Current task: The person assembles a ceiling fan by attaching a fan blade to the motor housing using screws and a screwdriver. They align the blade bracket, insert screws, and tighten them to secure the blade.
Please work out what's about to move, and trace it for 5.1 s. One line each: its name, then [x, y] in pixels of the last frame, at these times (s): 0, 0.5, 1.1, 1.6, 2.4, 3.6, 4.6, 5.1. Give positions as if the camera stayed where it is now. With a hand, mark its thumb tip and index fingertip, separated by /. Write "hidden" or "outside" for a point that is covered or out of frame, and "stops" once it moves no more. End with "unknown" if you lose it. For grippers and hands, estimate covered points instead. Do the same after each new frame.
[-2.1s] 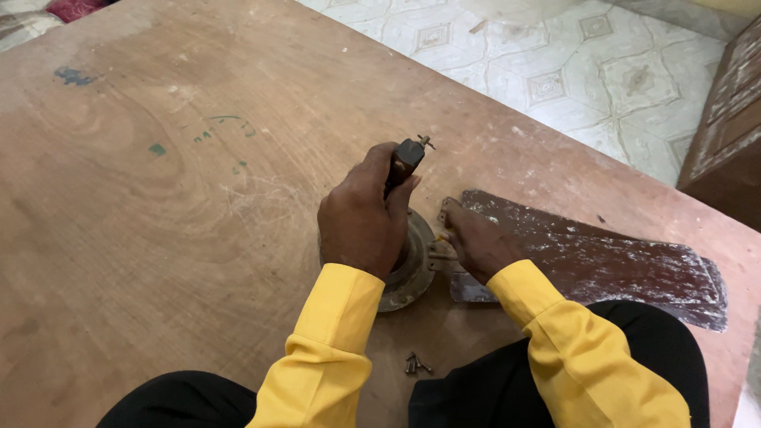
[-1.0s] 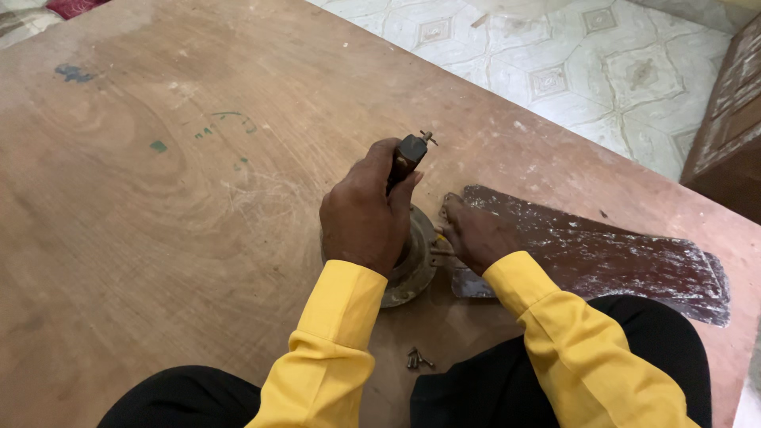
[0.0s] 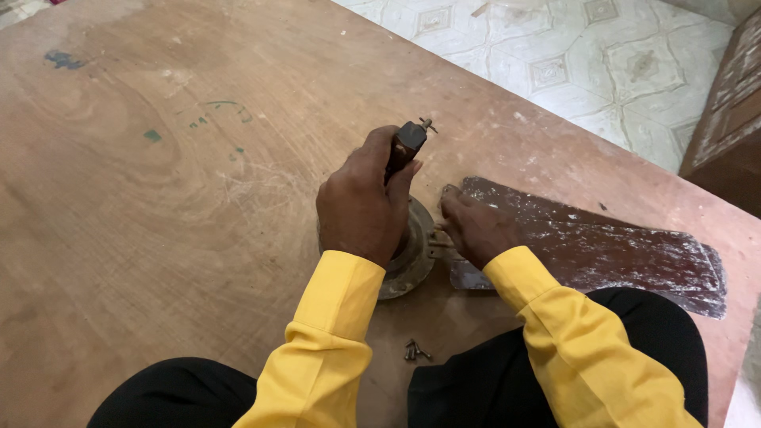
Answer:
yellow screwdriver: [441, 226] [439, 225] [440, 225] [439, 225] [436, 311] [452, 332] stops
small metal screw: hidden hidden hidden hidden hidden [409, 344] [434, 243] [430, 248]
right hand: [440, 218]/[444, 201] [443, 221]/[451, 206] [446, 220]/[447, 200] [444, 220]/[446, 197] [460, 300]/[452, 288] [415, 350]/[418, 330] [442, 250]/[440, 240] [441, 251]/[436, 244]

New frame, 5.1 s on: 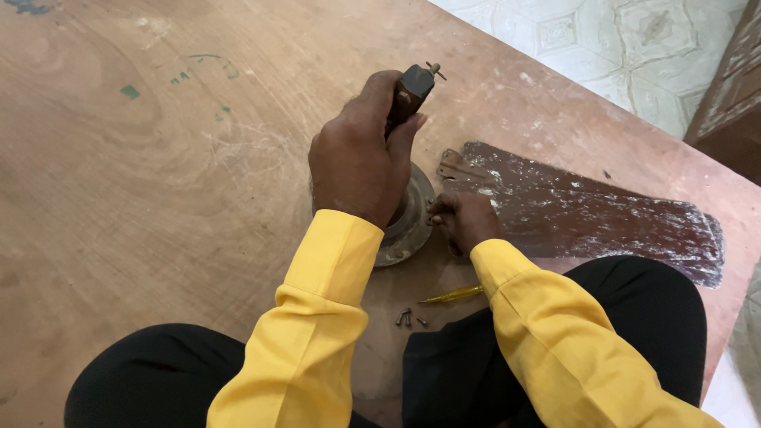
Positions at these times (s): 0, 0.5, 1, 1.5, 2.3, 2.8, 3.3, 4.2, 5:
right hand: [439, 221]/[435, 214] [437, 217]/[429, 211] [439, 219]/[432, 213] [436, 220]/[432, 211] [440, 222]/[433, 217] [440, 221]/[437, 219] [431, 217]/[437, 206] [447, 230]/[451, 213] [449, 282]/[455, 268]

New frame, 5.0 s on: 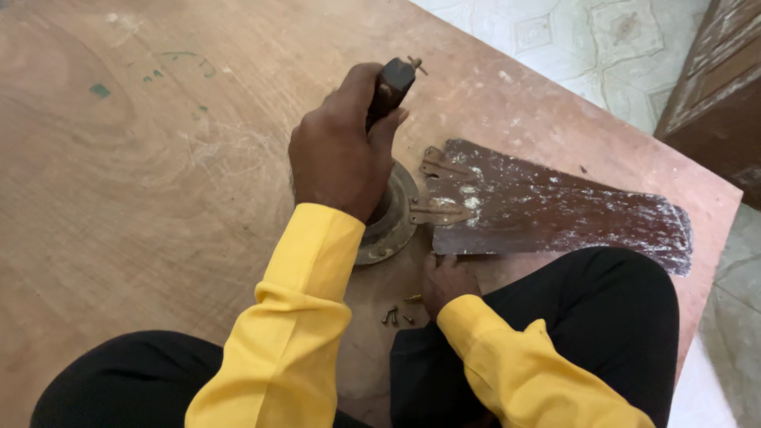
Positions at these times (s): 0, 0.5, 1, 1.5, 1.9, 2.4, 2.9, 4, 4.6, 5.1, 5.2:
small metal screw: hidden hidden hidden hidden hidden hidden hidden [433, 224] [420, 208] [414, 215] [413, 216]
right hand: [433, 280]/[438, 265] [423, 281]/[425, 279] [435, 232]/[432, 241] [457, 255]/[450, 240] [457, 255]/[450, 244] [456, 253]/[449, 239] [454, 250]/[450, 232] [447, 234]/[437, 226] [427, 209]/[424, 206] [419, 215]/[419, 205] [417, 215]/[417, 203]

